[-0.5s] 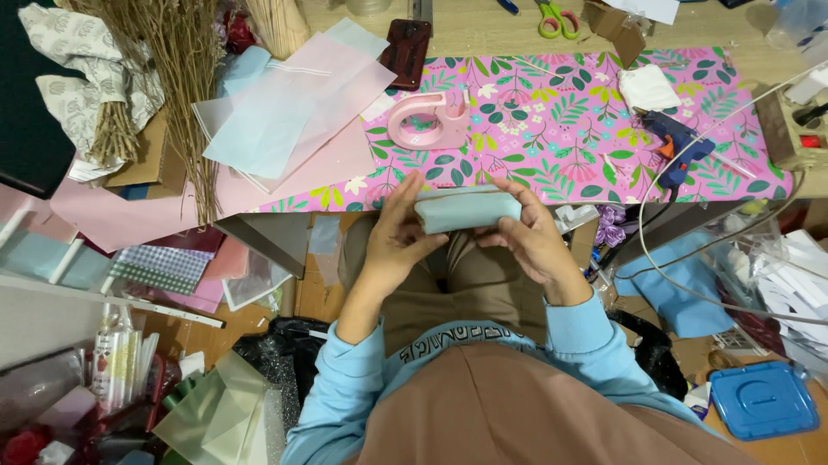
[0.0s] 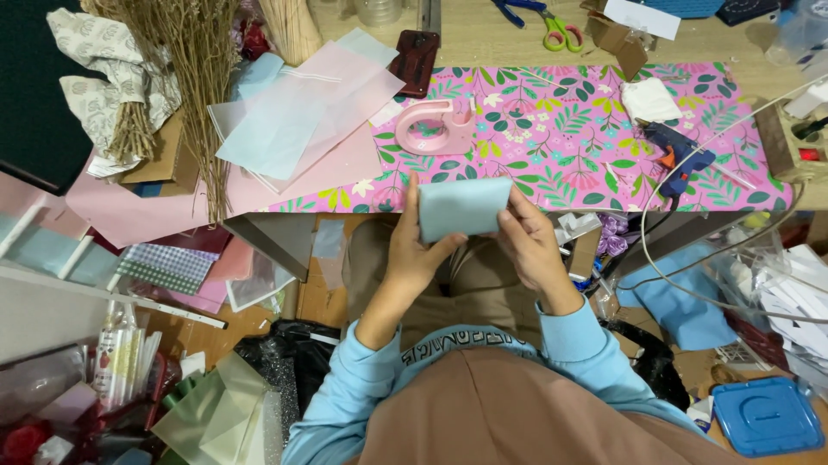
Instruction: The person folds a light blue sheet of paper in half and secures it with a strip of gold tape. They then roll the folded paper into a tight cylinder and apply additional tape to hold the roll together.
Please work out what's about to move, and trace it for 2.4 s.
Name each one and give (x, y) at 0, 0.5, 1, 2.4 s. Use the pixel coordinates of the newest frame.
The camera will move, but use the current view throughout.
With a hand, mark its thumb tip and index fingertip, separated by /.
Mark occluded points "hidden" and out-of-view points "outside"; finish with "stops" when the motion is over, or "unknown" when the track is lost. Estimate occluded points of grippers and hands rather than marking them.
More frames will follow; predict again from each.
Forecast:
folded light blue paper with gold tape: (464, 208) (484, 213) (487, 213) (459, 208)
left hand: (466, 236)/(410, 174) (471, 244)/(455, 185) (439, 227)/(430, 186) (443, 226)/(440, 215)
right hand: (505, 213)/(508, 177) (501, 219)/(508, 178) (512, 217)/(535, 220) (489, 225)/(506, 186)

